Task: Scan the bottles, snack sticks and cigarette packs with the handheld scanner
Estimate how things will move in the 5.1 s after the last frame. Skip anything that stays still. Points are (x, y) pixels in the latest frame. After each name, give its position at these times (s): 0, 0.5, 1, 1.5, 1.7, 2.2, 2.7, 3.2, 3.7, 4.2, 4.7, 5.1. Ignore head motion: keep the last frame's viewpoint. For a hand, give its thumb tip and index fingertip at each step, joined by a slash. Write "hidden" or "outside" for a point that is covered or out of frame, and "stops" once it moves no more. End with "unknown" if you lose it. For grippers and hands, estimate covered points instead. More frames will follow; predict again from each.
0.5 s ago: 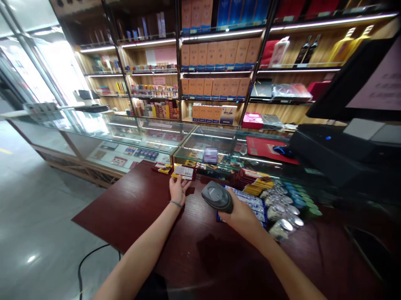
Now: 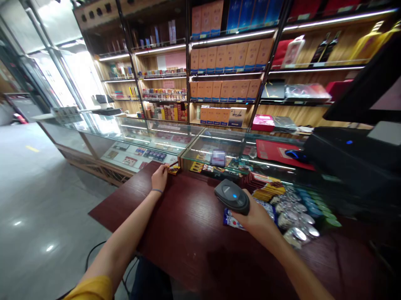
handheld barcode scanner: (232, 196) (236, 195) (235, 195) (246, 189) (268, 183) (357, 180) outside (395, 183) (277, 180) (223, 199) (225, 199) (227, 197)
red and yellow pack: hidden hidden hidden hidden hidden hidden hidden (290, 188) (206, 178) (191, 176) (190, 175) (188, 175)
left hand: (167, 169)/(169, 167) (171, 173)/(174, 172) (174, 176)/(176, 170) (176, 175)/(177, 168) (186, 175)/(188, 169) (248, 184)/(255, 177) (284, 197)/(289, 188) (264, 188)/(262, 181) (201, 179)/(195, 177) (189, 177)/(185, 177) (189, 177)/(185, 177) (186, 175)/(182, 176)
right hand: (231, 210)/(232, 198) (235, 209)/(234, 197) (235, 207)/(233, 196) (243, 202)/(243, 189) (263, 196)/(264, 182) (334, 194)/(344, 200) (377, 199)/(393, 218) (359, 195)/(371, 213) (266, 192)/(269, 188) (226, 214)/(224, 196) (226, 214)/(226, 200) (229, 212)/(229, 199)

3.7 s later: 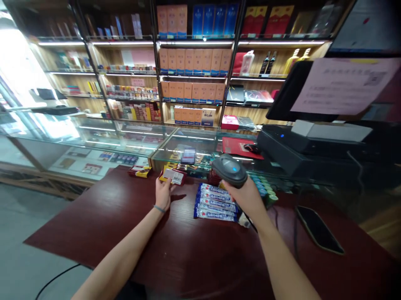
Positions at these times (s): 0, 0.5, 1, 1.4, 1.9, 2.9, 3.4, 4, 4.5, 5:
handheld barcode scanner: (230, 169) (191, 193) (192, 193) (194, 191) (198, 188) (202, 187) (219, 175) (277, 162) (308, 165) (302, 163)
red and yellow pack: (173, 176) (162, 176) (161, 175) (158, 175) (139, 167) stops
left hand: (171, 177)/(165, 176) (160, 177)/(156, 178) (160, 177)/(156, 178) (156, 176)/(153, 177) (135, 171)/(139, 167) (145, 177)/(147, 170) (152, 173)/(152, 165) (218, 178)/(222, 169) (235, 183)/(242, 175) (222, 176)/(226, 172)
right hand: (222, 181)/(225, 177) (193, 206)/(192, 190) (194, 206)/(194, 194) (195, 204)/(196, 193) (197, 200)/(198, 190) (200, 199)/(201, 188) (214, 187)/(216, 176) (264, 174)/(272, 178) (291, 175)/(298, 183) (285, 174)/(292, 182)

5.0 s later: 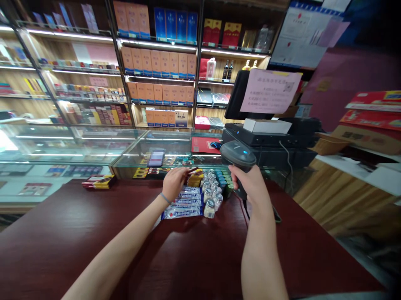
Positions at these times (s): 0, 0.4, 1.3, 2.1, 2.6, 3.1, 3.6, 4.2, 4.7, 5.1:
handheld barcode scanner: (238, 155) (204, 160) (156, 196) (161, 190) (163, 190) (165, 191) (166, 191) (179, 174) (219, 157) (236, 155)
red and yellow pack: (191, 171) (147, 182) (132, 185) (102, 174) (98, 179) stops
left hand: (185, 175)/(190, 171) (141, 184)/(135, 182) (124, 188)/(118, 189) (100, 179)/(94, 176) (94, 187)/(93, 184) (100, 186)/(97, 182) (99, 179)/(95, 175) (127, 175)/(126, 168) (182, 177)/(185, 166) (197, 181)/(203, 172)
right hand: (228, 165)/(234, 171) (196, 171)/(200, 169) (158, 210)/(158, 197) (160, 204)/(160, 191) (162, 203)/(162, 190) (164, 203)/(165, 190) (165, 202)/(166, 188) (176, 184)/(179, 172) (211, 169)/(216, 169) (226, 165)/(231, 171)

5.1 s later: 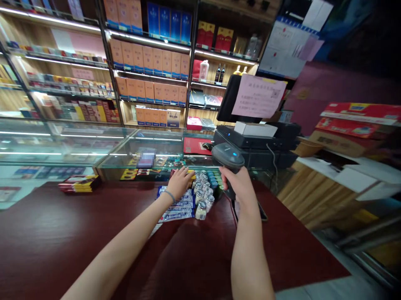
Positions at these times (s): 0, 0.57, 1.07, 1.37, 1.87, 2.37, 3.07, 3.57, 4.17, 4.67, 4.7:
handheld barcode scanner: (228, 157) (219, 156) (175, 172) (167, 178) (162, 178) (133, 179) (126, 188) (127, 186) (166, 162) (207, 154) (209, 154)
red and yellow pack: hidden (173, 167) (141, 160) (137, 160) (129, 157) (75, 167) (79, 179) stops
left hand: (189, 183)/(195, 173) (169, 173)/(170, 168) (138, 162)/(133, 162) (134, 161)/(130, 161) (125, 160)/(120, 161) (75, 171)/(73, 170) (81, 186)/(90, 181) (88, 187)/(93, 182) (123, 170)/(123, 161) (178, 177)/(182, 168) (179, 178)/(183, 169)
right hand: (218, 167)/(224, 173) (208, 166)/(213, 173) (169, 184)/(173, 171) (164, 190)/(165, 177) (158, 191)/(161, 173) (130, 193)/(133, 178) (123, 202)/(128, 190) (124, 200)/(128, 190) (158, 173)/(162, 172) (199, 165)/(204, 170) (201, 165)/(207, 171)

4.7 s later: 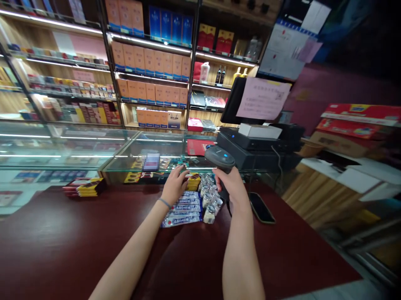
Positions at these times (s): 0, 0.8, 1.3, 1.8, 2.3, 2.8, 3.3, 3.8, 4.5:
handheld barcode scanner: (219, 157) (228, 157) (210, 157) (173, 170) (159, 173) (139, 185) (137, 189) (143, 183) (201, 161)
red and yellow pack: hidden hidden (147, 151) (140, 151) (115, 154) (84, 183) stops
left hand: (186, 181)/(190, 171) (188, 182)/(193, 180) (148, 154)/(142, 152) (140, 153)/(137, 153) (115, 159)/(111, 160) (76, 192)/(84, 186) (84, 193)/(90, 184) (86, 192)/(89, 183) (159, 178)/(163, 171)
right hand: (212, 168)/(217, 175) (218, 167)/(223, 174) (197, 166)/(203, 166) (168, 184)/(170, 174) (154, 185)/(159, 173) (136, 199)/(142, 186) (134, 203)/(140, 193) (139, 195)/(145, 182) (195, 173)/(202, 175)

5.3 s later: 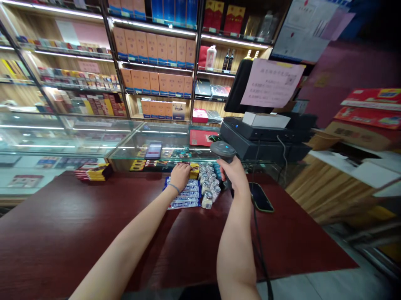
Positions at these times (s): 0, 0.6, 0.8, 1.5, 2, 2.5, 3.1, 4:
handheld barcode scanner: (223, 151) (202, 146) (177, 153) (149, 175) (156, 169) (156, 167) (154, 167) (182, 154)
red and yellow pack: hidden (144, 167) (133, 169) (125, 171) (119, 169) (94, 166) (97, 167) (91, 166)
left hand: (189, 171)/(193, 170) (144, 171)/(141, 169) (130, 172)/(128, 172) (124, 174)/(120, 175) (115, 172)/(114, 175) (84, 174)/(90, 168) (97, 176)/(99, 169) (115, 165)/(115, 157)
right hand: (217, 161)/(222, 161) (195, 155)/(200, 157) (172, 163)/(178, 160) (151, 188)/(153, 177) (154, 180)/(157, 169) (153, 177)/(157, 168) (151, 178)/(155, 169) (177, 165)/(182, 165)

